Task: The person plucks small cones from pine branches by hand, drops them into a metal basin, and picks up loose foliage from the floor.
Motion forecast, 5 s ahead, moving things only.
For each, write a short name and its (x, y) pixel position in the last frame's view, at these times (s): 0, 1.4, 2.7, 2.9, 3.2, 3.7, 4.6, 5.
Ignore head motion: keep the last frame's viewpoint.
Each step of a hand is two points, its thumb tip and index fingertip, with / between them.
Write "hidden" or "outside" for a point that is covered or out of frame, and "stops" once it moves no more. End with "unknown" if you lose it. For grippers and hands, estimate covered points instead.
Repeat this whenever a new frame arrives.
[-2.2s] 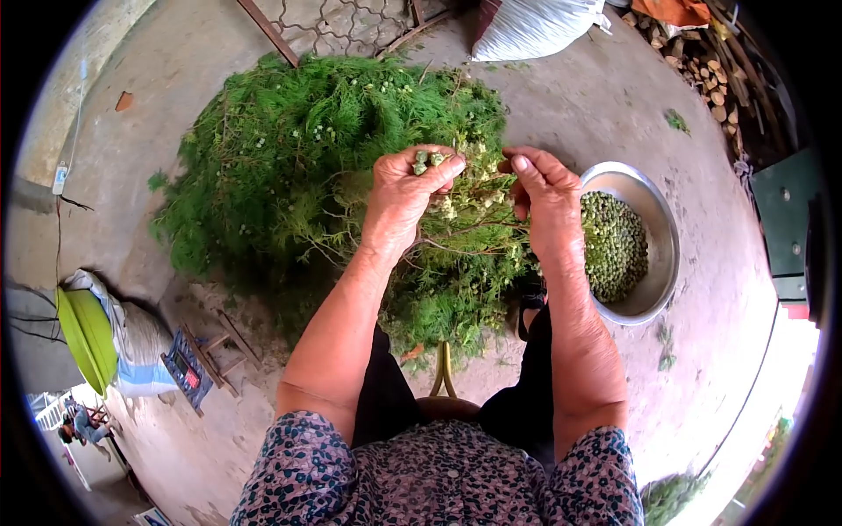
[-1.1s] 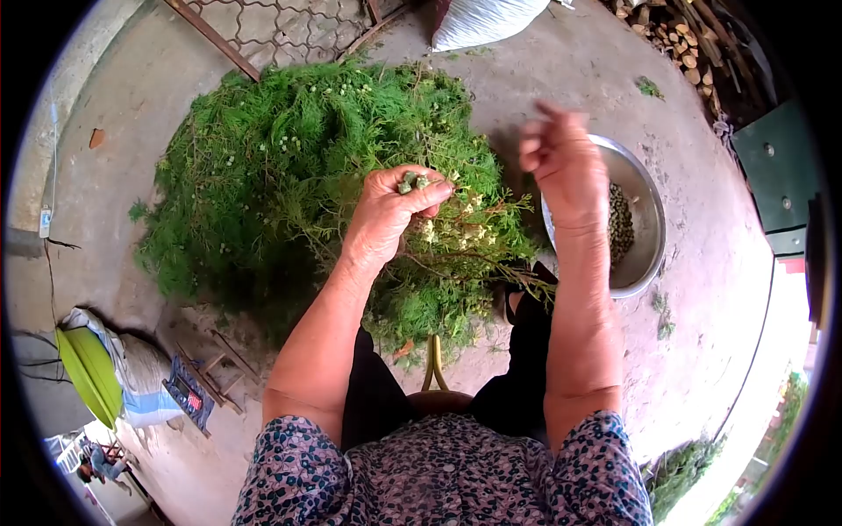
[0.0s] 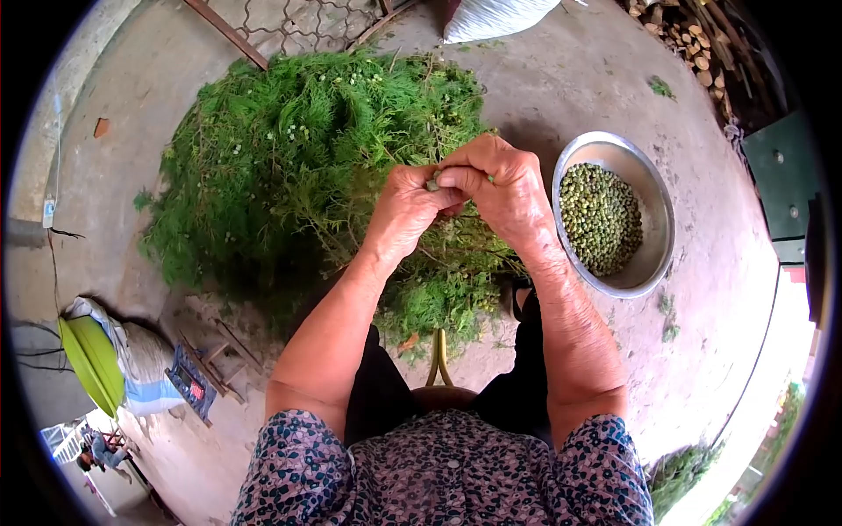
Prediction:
pine branch with cones: (450, 234) (448, 236) (462, 244) (463, 243) (463, 237) (458, 223) stops
left hand: (466, 191)/(466, 188) (449, 188)/(451, 188) (452, 179)/(459, 181) (450, 177)/(457, 179) (445, 168)/(452, 170) (443, 180)/(457, 173) (443, 191)/(444, 190) (451, 191)/(454, 191)
right hand: (446, 177)/(450, 166) (454, 175)/(454, 162) (615, 124)/(599, 106) (532, 132)/(524, 134) (618, 122)/(559, 102) (482, 168)/(475, 160) (555, 126)/(557, 113) (582, 133)/(585, 118)

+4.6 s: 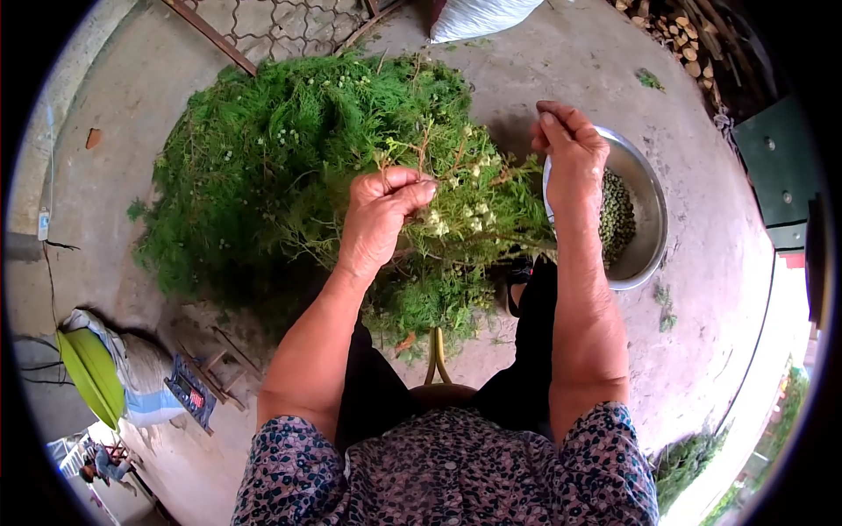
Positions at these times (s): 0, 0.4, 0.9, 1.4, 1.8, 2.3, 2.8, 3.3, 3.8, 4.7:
left hand: (433, 188)/(434, 186) (441, 188)/(444, 187) (455, 192)/(454, 196) (448, 186)/(448, 187) (449, 193)/(450, 197) (441, 179)/(443, 177) (434, 177)/(437, 176) (452, 182)/(455, 185) (436, 172)/(439, 171) (414, 159)/(418, 158)
right hand: (542, 120)/(543, 107) (569, 125)/(572, 110) (553, 126)/(542, 132) (485, 169)/(486, 141) (556, 130)/(551, 129) (555, 137)/(544, 137) (537, 134)/(533, 124) (495, 168)/(489, 158) (529, 159)/(525, 152) (564, 153)/(565, 138)

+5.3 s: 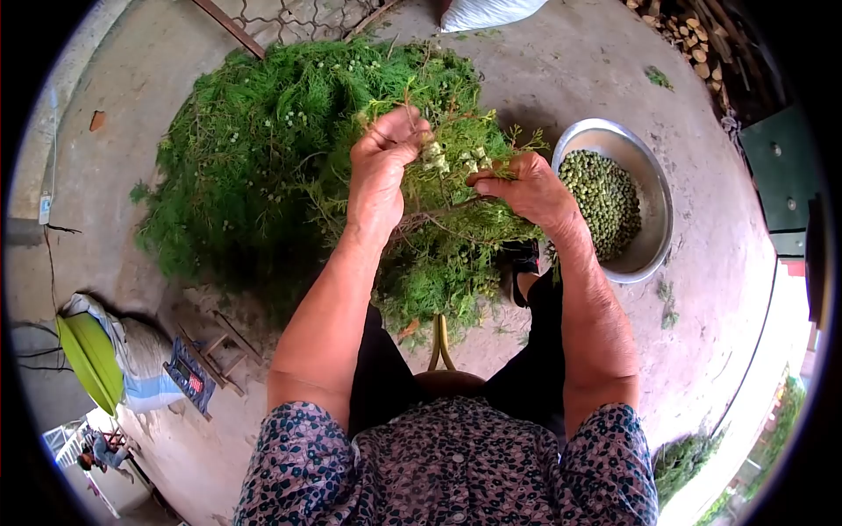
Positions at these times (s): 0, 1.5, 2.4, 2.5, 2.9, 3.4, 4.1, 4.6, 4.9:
pine branch with cones: (441, 181) (415, 179) (437, 175) (437, 175) (434, 177) (438, 179) (434, 181) (456, 200) (459, 202)
left hand: (421, 130)/(417, 110) (414, 124)/(410, 103) (435, 142)/(435, 138) (433, 141)/(433, 138) (429, 146)/(425, 136) (439, 153)/(435, 149) (422, 146)/(422, 140) (453, 164)/(447, 162) (454, 170)/(449, 166)
right hand: (477, 184)/(480, 177) (442, 159)/(441, 158) (514, 125)/(517, 119) (477, 148)/(478, 141) (472, 146)/(467, 142) (460, 153)/(469, 139) (500, 127)/(499, 116) (574, 127)/(569, 114) (532, 144)/(524, 129)

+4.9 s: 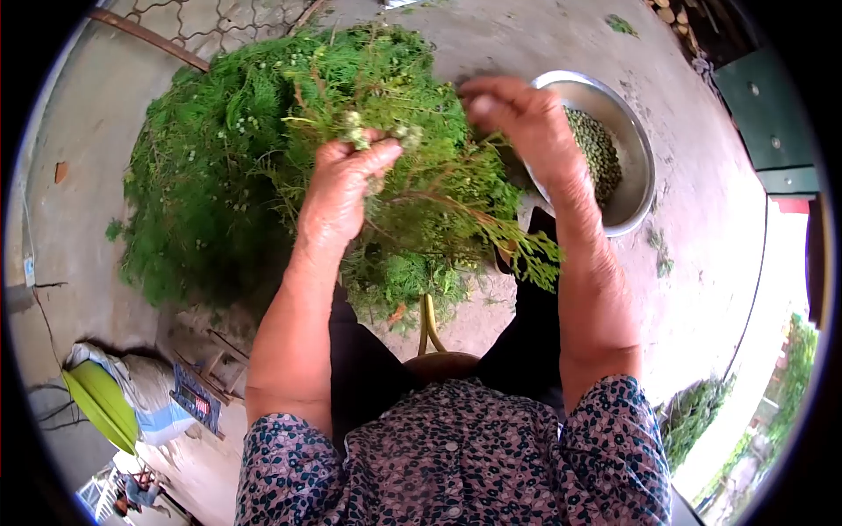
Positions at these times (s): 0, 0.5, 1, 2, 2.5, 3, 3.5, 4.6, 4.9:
pine branch with cones: (405, 181) (325, 209) (320, 214) (379, 221) (417, 271) (420, 350) (401, 369) (399, 352) (405, 352)
metal basin of cones: (589, 154) (589, 154) (586, 153) (552, 171) stops
left hand: (395, 147)/(388, 145) (315, 167)/(317, 164) (310, 183)/(311, 172) (360, 179)/(352, 173) (402, 229)/(398, 223) (426, 324)/(425, 322) (397, 341)/(396, 332) (399, 318)/(397, 311) (406, 326)/(404, 320)
right hand: (478, 104)/(468, 89) (565, 133)/(562, 142) (541, 185)/(548, 182) (513, 237)/(507, 229) (497, 215)/(493, 202) (450, 320)/(443, 303) (415, 319)/(410, 329) (400, 322)/(404, 298) (410, 304)/(407, 305)

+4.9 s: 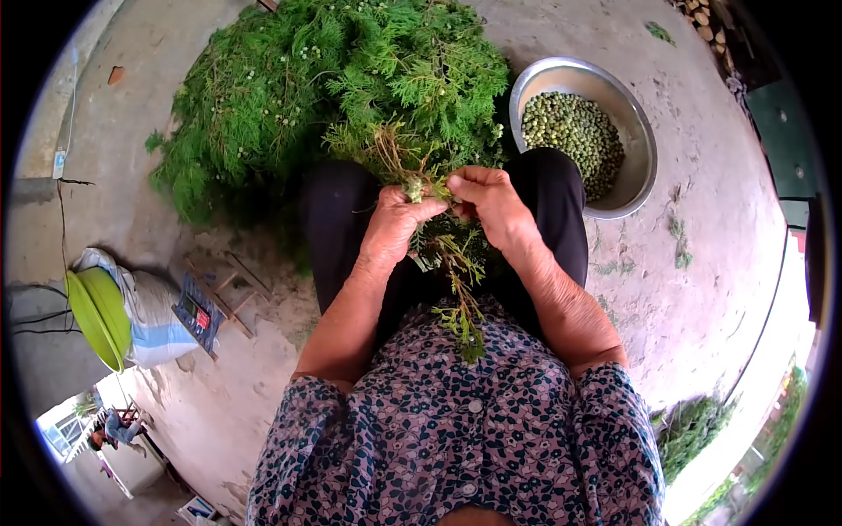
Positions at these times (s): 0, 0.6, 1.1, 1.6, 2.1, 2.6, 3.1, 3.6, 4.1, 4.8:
pine branch with cones: (437, 231) (434, 225) (438, 220) (441, 212) (442, 219) (450, 218) (458, 216) (456, 216) (446, 218) (455, 215)
left hand: (442, 203)/(441, 197) (437, 187)/(433, 187) (438, 186)/(435, 180) (430, 178)/(436, 170) (438, 189)/(446, 188) (451, 195)/(451, 192) (456, 185)/(458, 181) (456, 185)/(456, 185) (447, 182)/(446, 185) (453, 182)/(455, 180)
right hand: (449, 180)/(445, 186) (613, 128)/(601, 114) (676, 145)/(681, 130) (568, 129)/(563, 115) (454, 180)/(454, 161) (473, 168)/(469, 168) (485, 159)/(483, 158) (528, 133)/(517, 140) (580, 122)/(583, 108) (470, 156)/(466, 170)

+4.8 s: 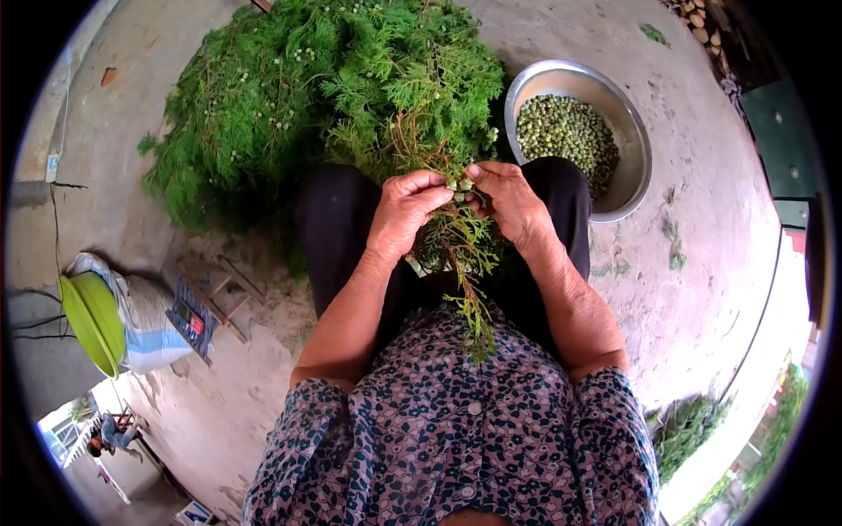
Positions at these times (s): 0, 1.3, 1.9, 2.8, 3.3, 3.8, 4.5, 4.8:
pine branch with cones: (450, 226) (453, 225) (437, 223) (454, 231) (445, 210) (447, 212) (425, 206) (446, 215)
left hand: (448, 193)/(450, 190) (457, 196)/(457, 192) (433, 189)/(432, 187) (457, 200)/(456, 202) (432, 173)/(435, 161) (440, 176)/(439, 154) (404, 167)/(403, 153) (433, 184)/(435, 177)
right hand: (466, 166)/(461, 180) (468, 183)/(466, 181) (614, 121)/(615, 115) (463, 186)/(463, 179) (601, 119)/(572, 107) (450, 175)/(451, 169) (599, 116)/(584, 110) (485, 130)/(473, 131)

